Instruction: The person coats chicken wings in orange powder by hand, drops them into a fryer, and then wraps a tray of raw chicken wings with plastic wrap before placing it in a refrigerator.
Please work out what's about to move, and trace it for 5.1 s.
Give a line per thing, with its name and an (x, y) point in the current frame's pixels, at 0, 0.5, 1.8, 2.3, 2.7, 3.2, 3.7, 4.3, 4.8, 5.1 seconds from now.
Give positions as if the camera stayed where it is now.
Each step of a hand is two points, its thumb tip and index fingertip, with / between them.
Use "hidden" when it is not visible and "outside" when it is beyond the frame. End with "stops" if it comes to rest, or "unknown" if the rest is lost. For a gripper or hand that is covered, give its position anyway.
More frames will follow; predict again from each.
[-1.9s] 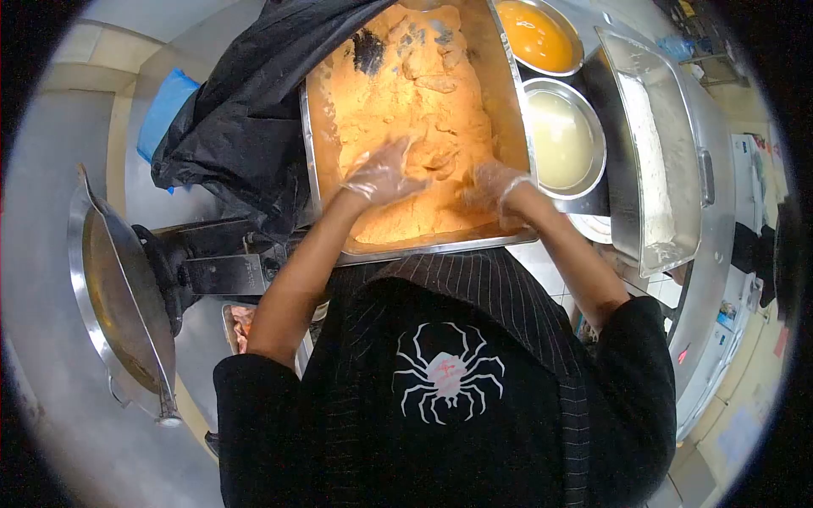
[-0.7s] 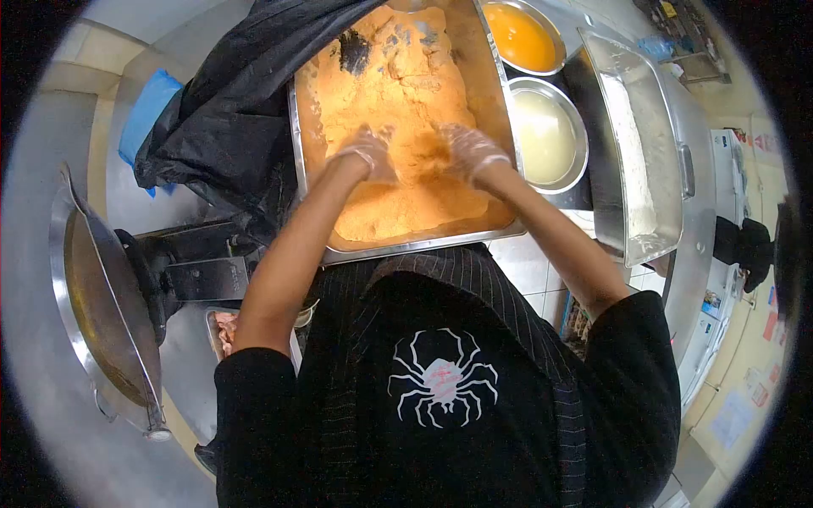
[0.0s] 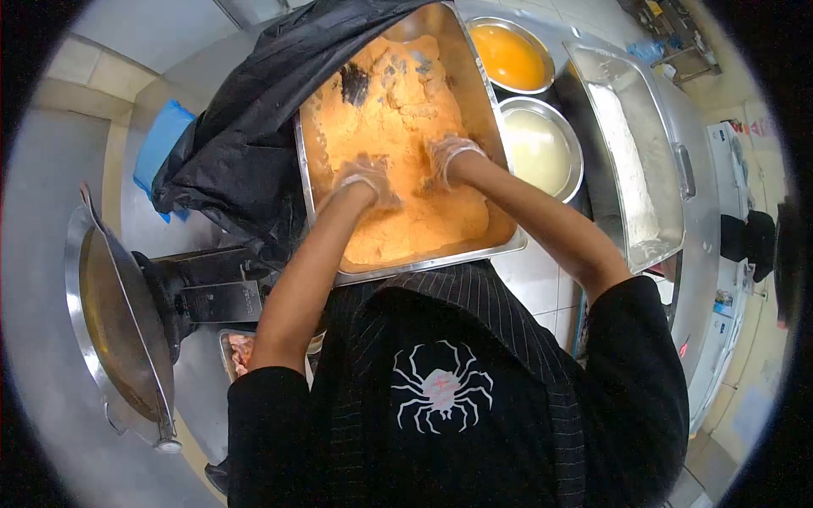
bunch of powder-coated chicken wings: (409, 171) hidden hidden (413, 187) (416, 186) (420, 184) hidden hidden hidden hidden
left hand: (401, 199)/(381, 173) (408, 207)/(396, 176) (397, 245)/(370, 219) (397, 203)/(388, 171) (402, 167)/(400, 141) (394, 196)/(390, 162) (400, 194)/(390, 174) (390, 149)/(371, 136) (413, 213)/(397, 168) (401, 209)/(396, 183)
right hand: (442, 206)/(445, 183) (432, 200)/(443, 195) (439, 241)/(443, 204) (436, 200)/(441, 189) (433, 187)/(429, 162) (448, 196)/(452, 172) (435, 191)/(431, 182) (411, 153)/(420, 130) (429, 192)/(420, 157) (433, 189)/(429, 177)

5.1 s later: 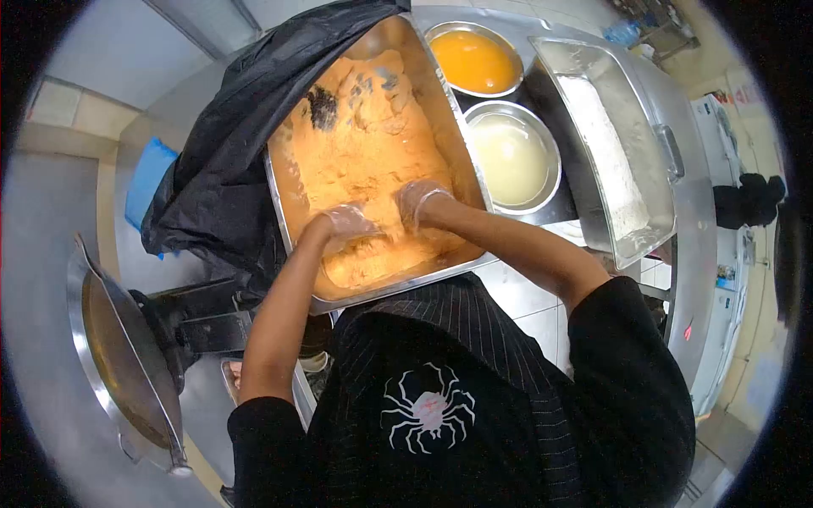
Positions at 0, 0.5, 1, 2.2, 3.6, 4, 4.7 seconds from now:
bunch of powder-coated chicken wings: hidden hidden hidden hidden (397, 193) (404, 187) (419, 173)
left hand: (377, 230)/(372, 204) (375, 217)/(364, 186) (377, 232)/(360, 194) (379, 238)/(368, 200) (365, 226)/(351, 187) (369, 214)/(361, 186) (354, 192)/(338, 168)
right hand: (406, 208)/(402, 196) (398, 200)/(395, 176) (399, 218)/(396, 171) (402, 217)/(396, 187) (413, 221)/(417, 198) (407, 214)/(403, 188) (420, 181)/(420, 167)

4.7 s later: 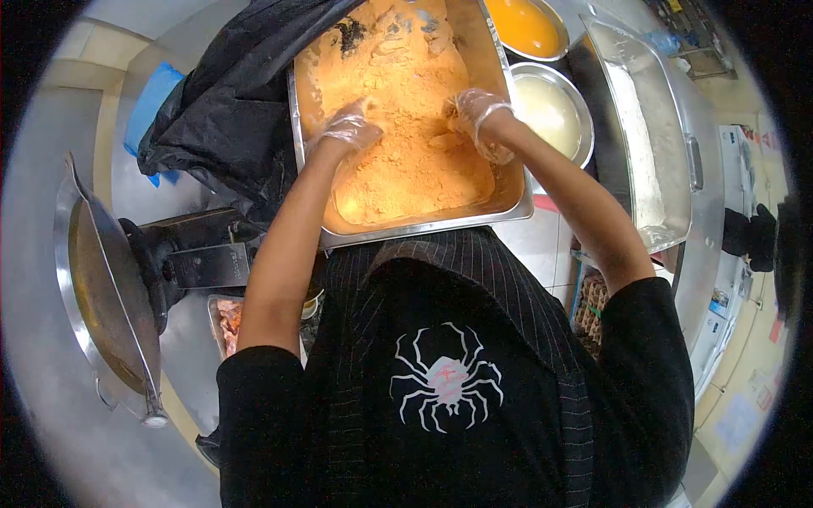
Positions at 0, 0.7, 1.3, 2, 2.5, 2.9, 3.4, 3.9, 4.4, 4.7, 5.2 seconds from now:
bunch of powder-coated chicken wings: (455, 114) (463, 84) (471, 59) (371, 23) (365, 32) hidden hidden hidden hidden hidden hidden
powder-coated chicken wing: (370, 112) (379, 103) (383, 78) (325, 78) (333, 44) hidden hidden hidden hidden hidden hidden
left hand: (383, 122)/(367, 97) (377, 111)/(373, 104) (381, 92)/(377, 90) (329, 76)/(326, 75) (348, 58)/(342, 53) (390, 43)/(384, 38) (396, 31)/(392, 26) (395, 9)/(386, 3) (419, 46)/(421, 38) (425, 65)/(424, 59) (413, 60)/(403, 48)
right hand: (455, 123)/(456, 109) (465, 93)/(471, 78) (459, 79)/(470, 68) (371, 33)/(374, 18) (403, 49)/(401, 37) (416, 49)/(422, 48) (418, 41)/(424, 49) (433, 53)/(440, 51) (444, 61)/(440, 57) (434, 75)/(440, 69) (430, 63)/(427, 57)

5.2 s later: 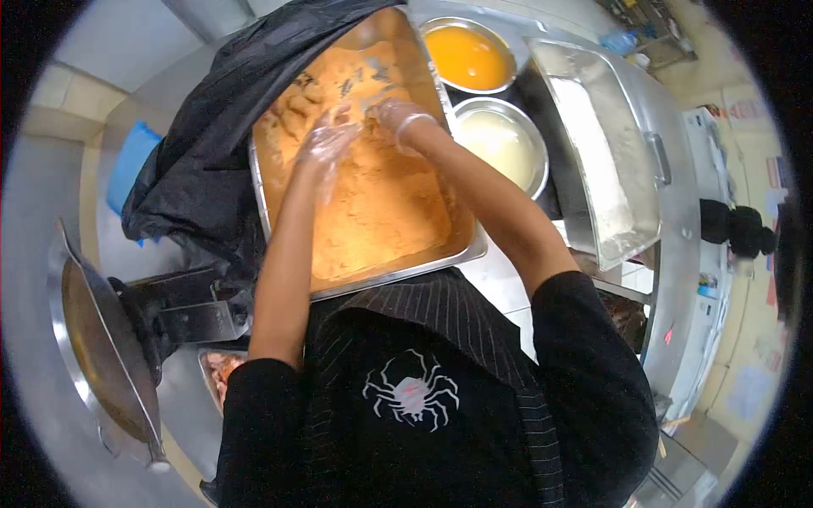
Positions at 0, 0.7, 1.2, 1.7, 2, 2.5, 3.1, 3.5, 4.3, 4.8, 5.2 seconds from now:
bunch of egg-dipped coated chicken wings: (376, 117) (473, 25) (460, 47) (475, 45) (472, 56) (424, 125) (402, 183) (389, 182) (369, 181) (366, 186) (364, 189)
left hand: (360, 118)/(351, 105) (412, 123)/(411, 104) (432, 122)/(420, 101) (393, 211)/(382, 186) (363, 220)/(349, 200) (384, 221)/(353, 185) (364, 204)/(330, 157) (364, 265)/(343, 227) (366, 204)/(355, 173) (360, 215)/(352, 171) (355, 212)/(341, 199)
right hand: (379, 115)/(375, 109) (460, 27)/(469, 20) (456, 50)/(455, 46) (468, 42)/(474, 38) (478, 49)/(477, 45) (413, 131)/(410, 117) (403, 190)/(410, 168) (401, 249)/(414, 229) (385, 206)/(383, 172) (376, 217)/(366, 175) (394, 209)/(389, 201)

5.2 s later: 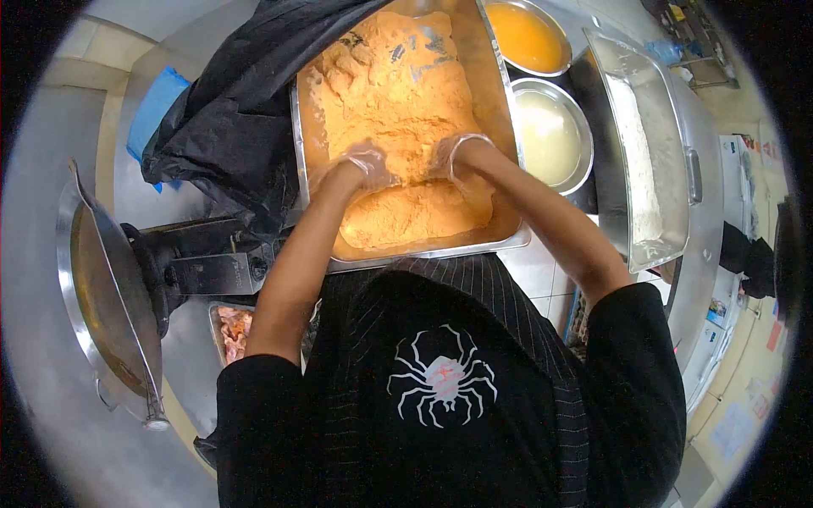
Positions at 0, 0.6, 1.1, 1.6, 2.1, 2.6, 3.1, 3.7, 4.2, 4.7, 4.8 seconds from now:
bunch of egg-dipped coated chicken wings: (409, 152) (410, 166) (415, 159) (420, 152) (425, 145) hidden hidden (435, 138) (413, 164) stops
left hand: (398, 174)/(383, 160) (392, 178)/(379, 168) (405, 144)/(388, 111) (391, 176)/(386, 155) (390, 172)/(378, 149) (402, 173)/(385, 155) (402, 182)/(392, 161) (379, 160)/(364, 145) (406, 186)/(394, 148) (409, 196)/(390, 151) (402, 192)/(389, 155)
right hand: (438, 176)/(433, 168) (431, 183)/(424, 148) (419, 145)/(410, 115) (420, 176)/(425, 159) (444, 162)/(440, 130) (425, 163)/(425, 151) (415, 186)/(423, 151) (437, 147)/(438, 126) (427, 173)/(430, 146) (425, 172)/(418, 147) (426, 186)/(435, 174)

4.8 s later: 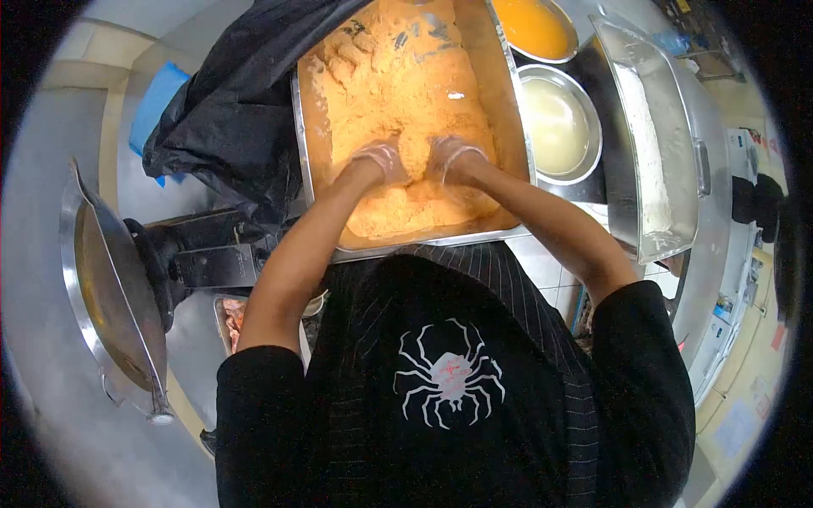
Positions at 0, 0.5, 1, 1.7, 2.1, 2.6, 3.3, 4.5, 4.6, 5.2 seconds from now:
bunch of egg-dipped coated chicken wings: (415, 152) (428, 123) (442, 94) (450, 135) (450, 132) (428, 127) (425, 114) (442, 80) (444, 80) (477, 45)
powder-coated chicken wing: hidden hidden (378, 142) (361, 125) (387, 123) (404, 120) hidden (384, 35) (389, 25) (364, 34)
left hand: (407, 179)/(394, 142) (397, 171)/(392, 150) (386, 132)/(366, 124) (364, 134)/(364, 115) (390, 131)/(393, 118) (420, 130)/(417, 113) (372, 45)/(343, 15) (393, 35)/(381, 12) (396, 35)/(384, 10) (395, 35)/(368, 31)
right hand: (432, 173)/(441, 161) (422, 177)/(420, 137) (437, 108)/(442, 82) (442, 142)/(447, 127) (444, 131)/(445, 119) (421, 143)/(426, 120) (439, 118)/(436, 94) (449, 85)/(445, 65) (452, 87)/(444, 66) (476, 54)/(461, 34)

